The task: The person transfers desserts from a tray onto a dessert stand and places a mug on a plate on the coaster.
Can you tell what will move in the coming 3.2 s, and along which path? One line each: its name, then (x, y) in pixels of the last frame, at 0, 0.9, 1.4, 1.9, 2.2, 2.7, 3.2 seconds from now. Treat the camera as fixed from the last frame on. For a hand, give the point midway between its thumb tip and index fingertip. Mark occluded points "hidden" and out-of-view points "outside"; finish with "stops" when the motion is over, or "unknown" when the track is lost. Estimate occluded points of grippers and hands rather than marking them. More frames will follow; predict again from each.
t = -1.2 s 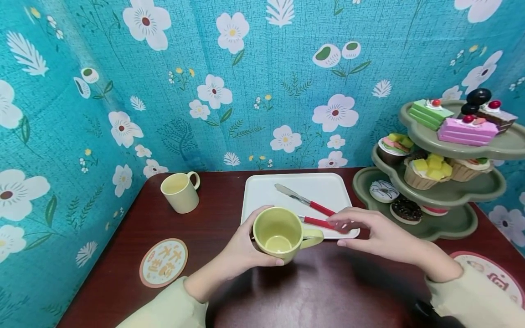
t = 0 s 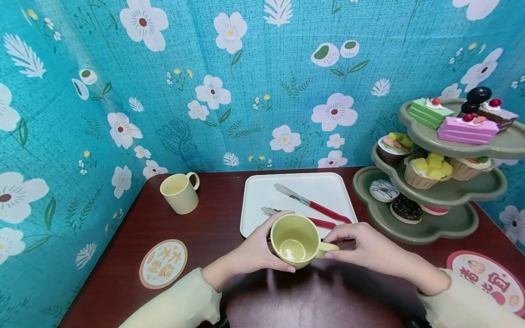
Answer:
large yellow-green mug: (295, 241) (300, 237) (309, 225) (340, 213) (363, 210) (390, 212) (424, 220)
left hand: (299, 240) (303, 235) (298, 220) (279, 220) (265, 225) (250, 227) (236, 236)
right hand: (328, 255) (332, 249) (345, 231) (378, 221) (402, 218) (432, 223) (473, 231)

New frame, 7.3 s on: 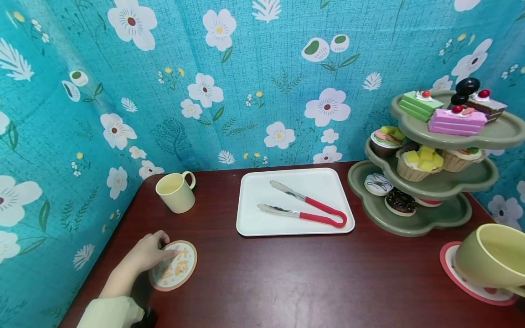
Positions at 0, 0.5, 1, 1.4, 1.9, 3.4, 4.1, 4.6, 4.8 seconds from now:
round orange-rimmed coaster: (173, 265) (178, 265) (190, 263) (199, 261) (204, 260) (230, 263) (247, 260) (252, 262) (259, 268)
left hand: (176, 249) (177, 250) (186, 251) (194, 251) (201, 251) (223, 256) (237, 262) (239, 262) (244, 266)

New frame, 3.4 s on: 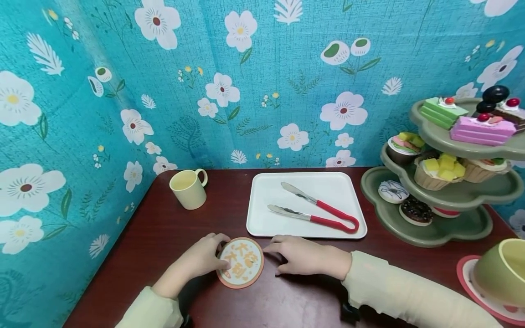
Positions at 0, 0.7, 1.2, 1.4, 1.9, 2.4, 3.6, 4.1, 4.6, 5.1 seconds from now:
round orange-rimmed coaster: (240, 262) (257, 260) (262, 263) (268, 269) (274, 271) (282, 270) (300, 277) (316, 281) (333, 285) (352, 287)
left hand: (234, 255) (247, 261) (248, 262) (254, 266) (260, 268) (270, 268) (285, 275) (292, 275) (286, 258) (275, 245)
right hand: (273, 261) (287, 261) (288, 258) (290, 259) (298, 264) (305, 264) (318, 265) (333, 269) (347, 268) (365, 268)

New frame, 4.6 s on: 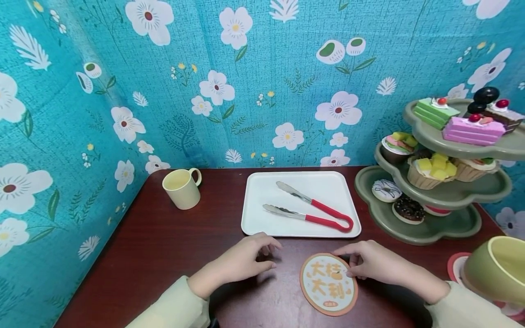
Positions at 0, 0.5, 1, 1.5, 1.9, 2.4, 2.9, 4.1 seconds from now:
round orange-rimmed coaster: (328, 283) (346, 286) (370, 286) (384, 284) (392, 283) (398, 283) stops
left hand: (282, 257) (271, 245) (260, 235) (244, 223) (222, 210) (193, 201) (170, 193) (182, 183)
right hand: (342, 267) (359, 267) (382, 265) (396, 263) (405, 262) (413, 264) stops

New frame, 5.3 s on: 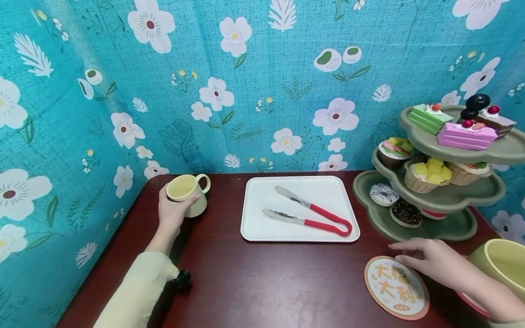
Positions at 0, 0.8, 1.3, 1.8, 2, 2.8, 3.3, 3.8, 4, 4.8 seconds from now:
small pale yellow mug: (186, 195) (201, 199) (219, 204) (234, 213) (239, 215) (260, 229) (275, 236) (285, 242) (290, 244) (303, 250)
left hand: (187, 188) (202, 192) (222, 198) (240, 208) (245, 210) (267, 224) (282, 233) (293, 239) (298, 242) (310, 248)
right hand: (400, 255) (382, 238) (368, 236) (359, 236) (354, 237) (342, 240) (337, 238) (325, 245) (323, 249) (329, 263)

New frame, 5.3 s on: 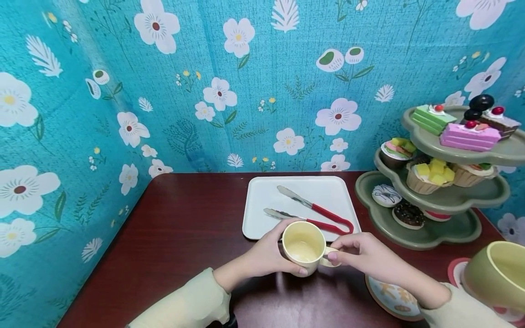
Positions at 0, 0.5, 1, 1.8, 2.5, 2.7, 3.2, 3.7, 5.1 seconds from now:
small pale yellow mug: (304, 248) (309, 246) (323, 241) (347, 241) (366, 251) (373, 254) (387, 262) (398, 267) (406, 270)
left hand: (310, 246) (314, 244) (302, 234) (285, 228) (275, 230) (272, 229) (269, 227) (261, 214) (232, 191)
right hand: (333, 258) (340, 257) (356, 251) (383, 253) (404, 265) (411, 270) (427, 280) (437, 283) (447, 291)

